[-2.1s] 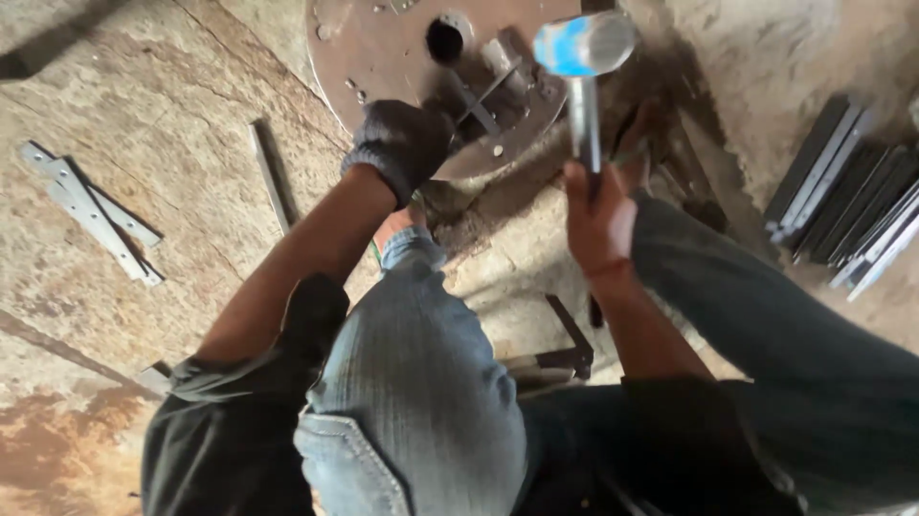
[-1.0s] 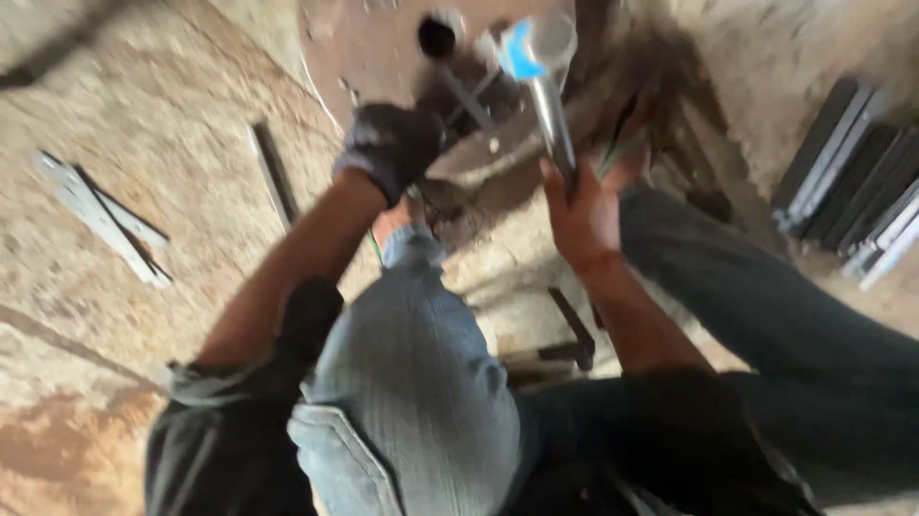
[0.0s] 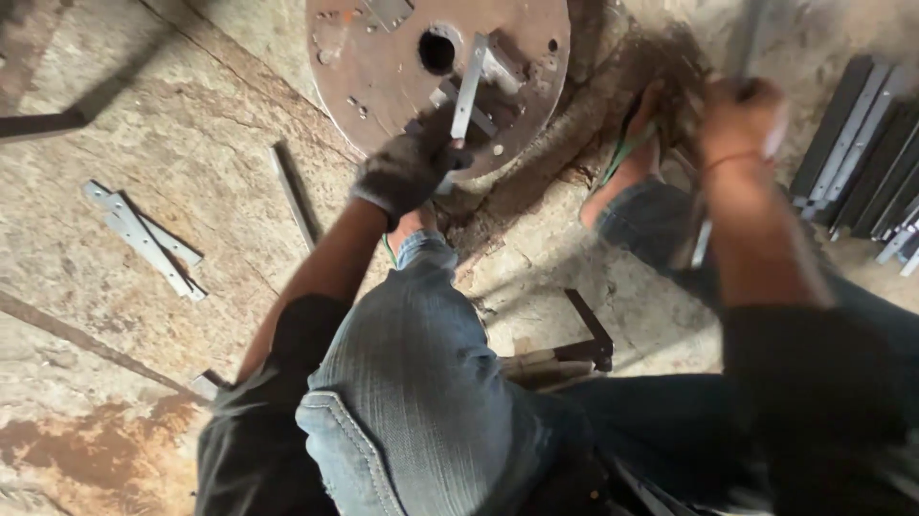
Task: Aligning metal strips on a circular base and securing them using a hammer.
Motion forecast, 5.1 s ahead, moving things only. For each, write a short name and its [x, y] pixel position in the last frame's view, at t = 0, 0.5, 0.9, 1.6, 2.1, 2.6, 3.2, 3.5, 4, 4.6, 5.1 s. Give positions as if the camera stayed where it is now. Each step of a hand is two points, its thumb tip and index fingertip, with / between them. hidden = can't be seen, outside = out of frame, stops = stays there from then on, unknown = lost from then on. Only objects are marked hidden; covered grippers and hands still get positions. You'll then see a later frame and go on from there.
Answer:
blue-headed hammer with steel handle: [742, 69] [778, 74] stops
flat metal strip with holes: [467, 97] [457, 108] [457, 124] [522, 166] [656, 213] [795, 264] [776, 254] [774, 246] [860, 270] [800, 282] [795, 271]
long narrow steel straightedge: [294, 201] [294, 201] [294, 201] [297, 232] [453, 297] outside [830, 384] [832, 391] [851, 412] [839, 406] [891, 460]
left hand: [461, 151]/[456, 105] [461, 166]/[474, 154] [458, 186]/[465, 182] [320, 223]/[303, 226] [458, 237]/[430, 130] [807, 298]/[784, 183] [711, 232]/[696, 119] [735, 224]/[689, 129] [739, 236]/[707, 137] [721, 240]/[713, 128] [743, 269]/[745, 166]
right hand: [718, 76]/[719, 95] [749, 73]/[747, 50] [471, 124]/[437, 118] [525, 186]/[523, 169] [641, 250]/[664, 206] [771, 297]/[821, 245] [745, 284]/[793, 238] [748, 281]/[794, 222] [887, 303]/[862, 204] [775, 300]/[811, 251] [766, 292]/[800, 242]

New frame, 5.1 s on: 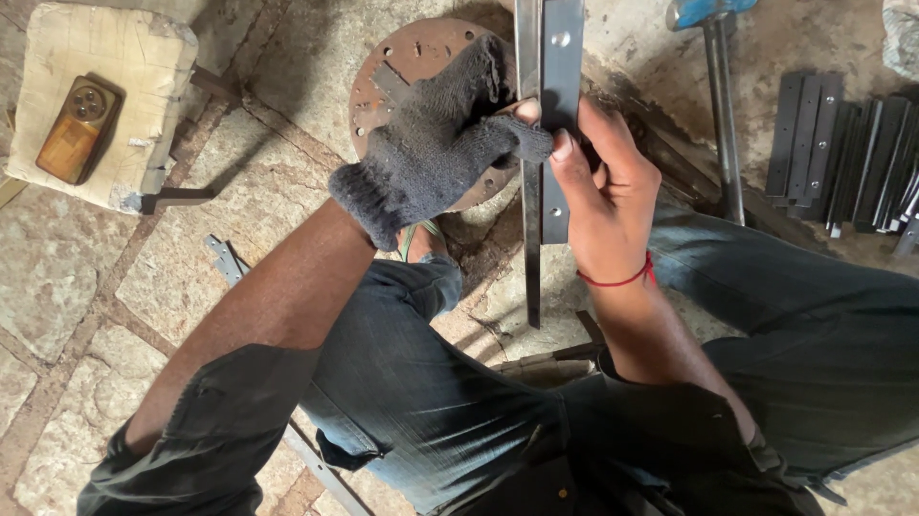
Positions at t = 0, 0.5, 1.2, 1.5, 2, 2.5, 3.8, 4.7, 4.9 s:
flat metal strip with holes: [559, 122] [555, 121] [549, 127] [551, 127] [547, 128] [591, 114] [554, 129] [549, 124] [545, 124]
left hand: [533, 130]/[527, 83] [537, 127]/[527, 87] [523, 114]/[525, 76] [521, 122]/[522, 89] [521, 115]/[520, 73] [531, 118]/[523, 101] [529, 110]/[524, 85] [527, 125]/[524, 79] [523, 116]/[523, 74]
right hand: [552, 141]/[547, 102] [565, 133]/[566, 84] [559, 142]/[561, 87] [559, 141]/[561, 94] [556, 142]/[559, 86] [600, 127]/[582, 105] [558, 141]/[559, 118] [559, 142]/[569, 105] [544, 149]/[556, 104]

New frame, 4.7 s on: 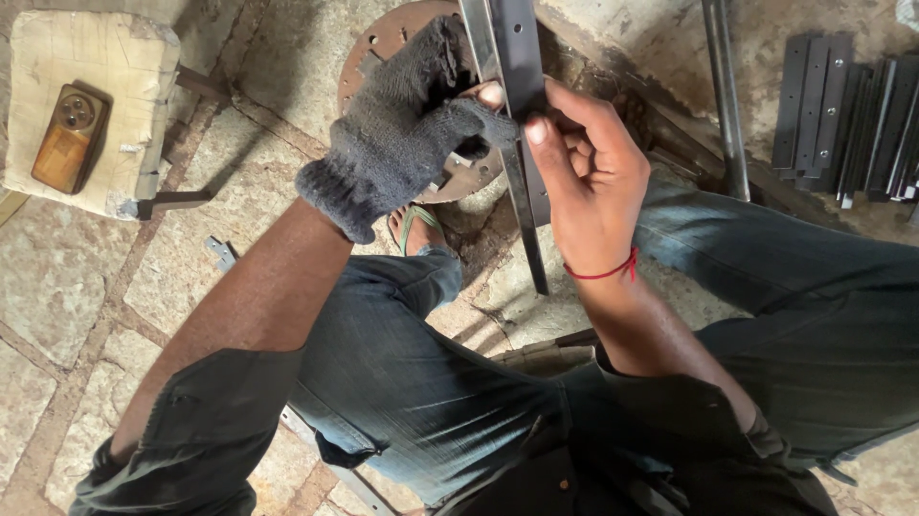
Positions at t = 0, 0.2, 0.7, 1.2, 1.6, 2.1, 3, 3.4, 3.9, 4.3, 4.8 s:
left hand: [502, 111]/[497, 61] [496, 101]/[495, 57] [495, 99]/[492, 73] [509, 106]/[501, 72] [505, 117]/[500, 71] [507, 118]/[501, 72] [503, 114]/[498, 72] [503, 118]/[500, 79] [504, 117]/[497, 74] [504, 107]/[496, 87] [506, 114]/[493, 90]
right hand: [538, 126]/[546, 86] [521, 134]/[532, 86] [548, 119]/[543, 112] [538, 126]/[536, 104] [534, 128]/[536, 101] [535, 127]/[533, 101] [534, 128]/[527, 97] [535, 130]/[532, 100] [533, 128]/[526, 98] [531, 129]/[528, 101] [531, 133]/[527, 106]

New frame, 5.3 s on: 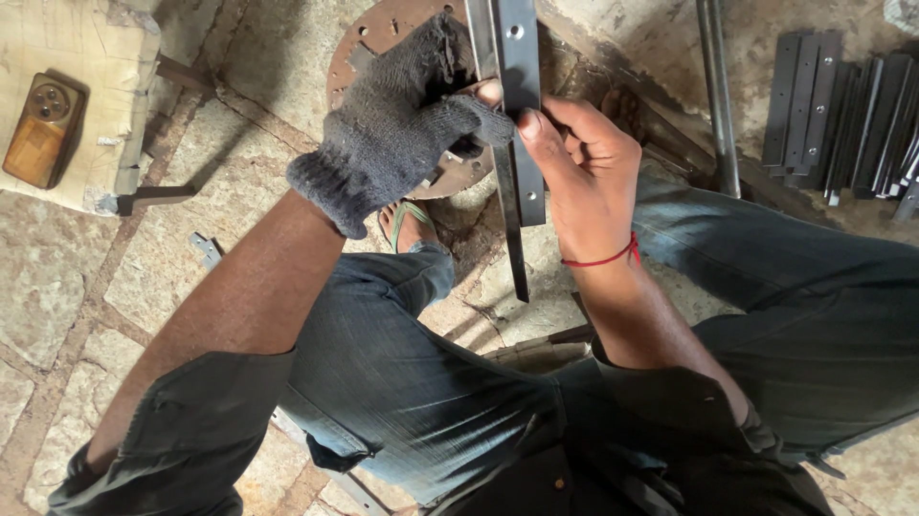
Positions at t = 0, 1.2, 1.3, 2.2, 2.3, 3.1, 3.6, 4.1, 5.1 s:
flat metal strip with holes: [523, 109] [540, 94] [538, 96] [533, 108] [533, 108] [531, 112] [526, 113] stops
right hand: [527, 126]/[523, 100] [551, 114]/[558, 79] [532, 120]/[546, 83] [544, 114]/[530, 98] [543, 115]/[530, 97] [539, 114]/[524, 94] [534, 111]/[519, 90] [534, 118]/[518, 94] [526, 120]/[507, 96]

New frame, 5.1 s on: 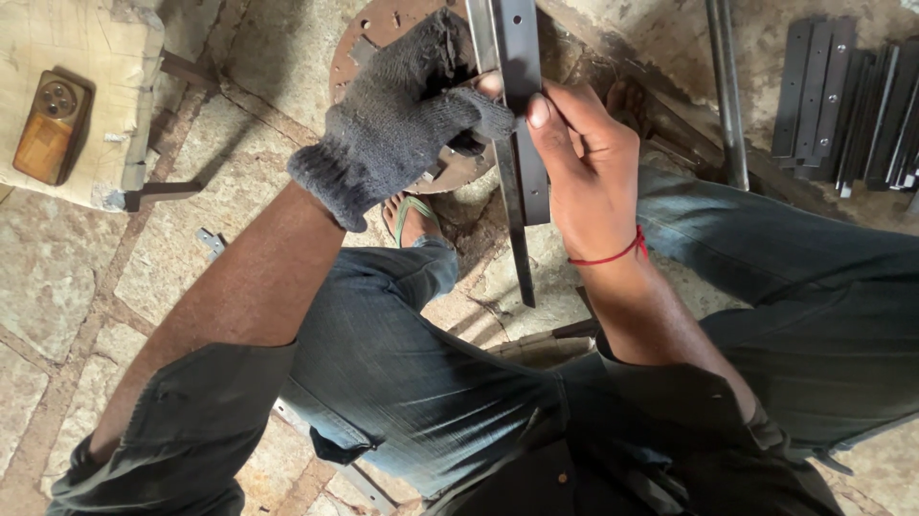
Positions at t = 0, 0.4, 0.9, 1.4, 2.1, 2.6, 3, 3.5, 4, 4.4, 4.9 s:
left hand: [499, 99]/[490, 72] [501, 103]/[496, 76] [504, 94]/[494, 82] [492, 94]/[490, 63] [501, 94]/[498, 54] [487, 83]/[488, 51] [489, 83]/[484, 56] [492, 80]/[495, 55] [486, 93]/[482, 58] [496, 94]/[489, 64] [503, 91]/[496, 63]
right hand: [532, 109]/[512, 84] [533, 109]/[512, 85] [532, 108]/[517, 82] [523, 123]/[511, 94] [532, 115]/[534, 86] [530, 111]/[530, 84] [532, 112]/[533, 85] [525, 113]/[526, 88] stops

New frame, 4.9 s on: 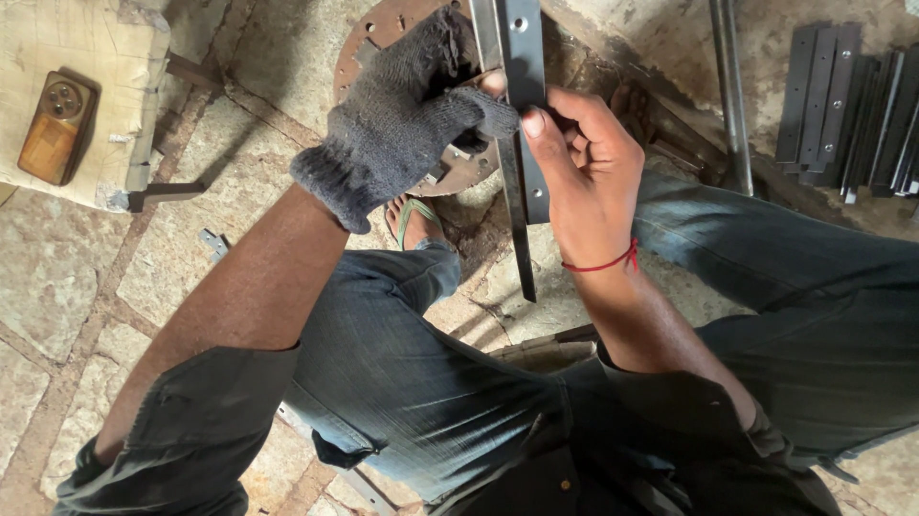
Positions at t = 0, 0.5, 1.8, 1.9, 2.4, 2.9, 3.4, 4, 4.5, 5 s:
flat metal strip with holes: [528, 106] [572, 100] [530, 110] stops
left hand: [505, 97]/[498, 70] [487, 104]/[492, 69] [513, 100]/[504, 68] [513, 99]/[503, 71] [511, 105]/[505, 70] [512, 98]/[510, 74] [511, 98]/[505, 66] [513, 100]/[501, 74] [504, 93]/[498, 66] [493, 102]/[487, 80]
right hand: [529, 121]/[530, 98] [577, 105]/[579, 84] [527, 121]/[530, 90] [529, 122]/[532, 91] [529, 123]/[534, 91] [548, 115]/[526, 75] [547, 116]/[526, 73] [543, 121]/[542, 89] [543, 121]/[542, 92] [538, 123]/[534, 94]

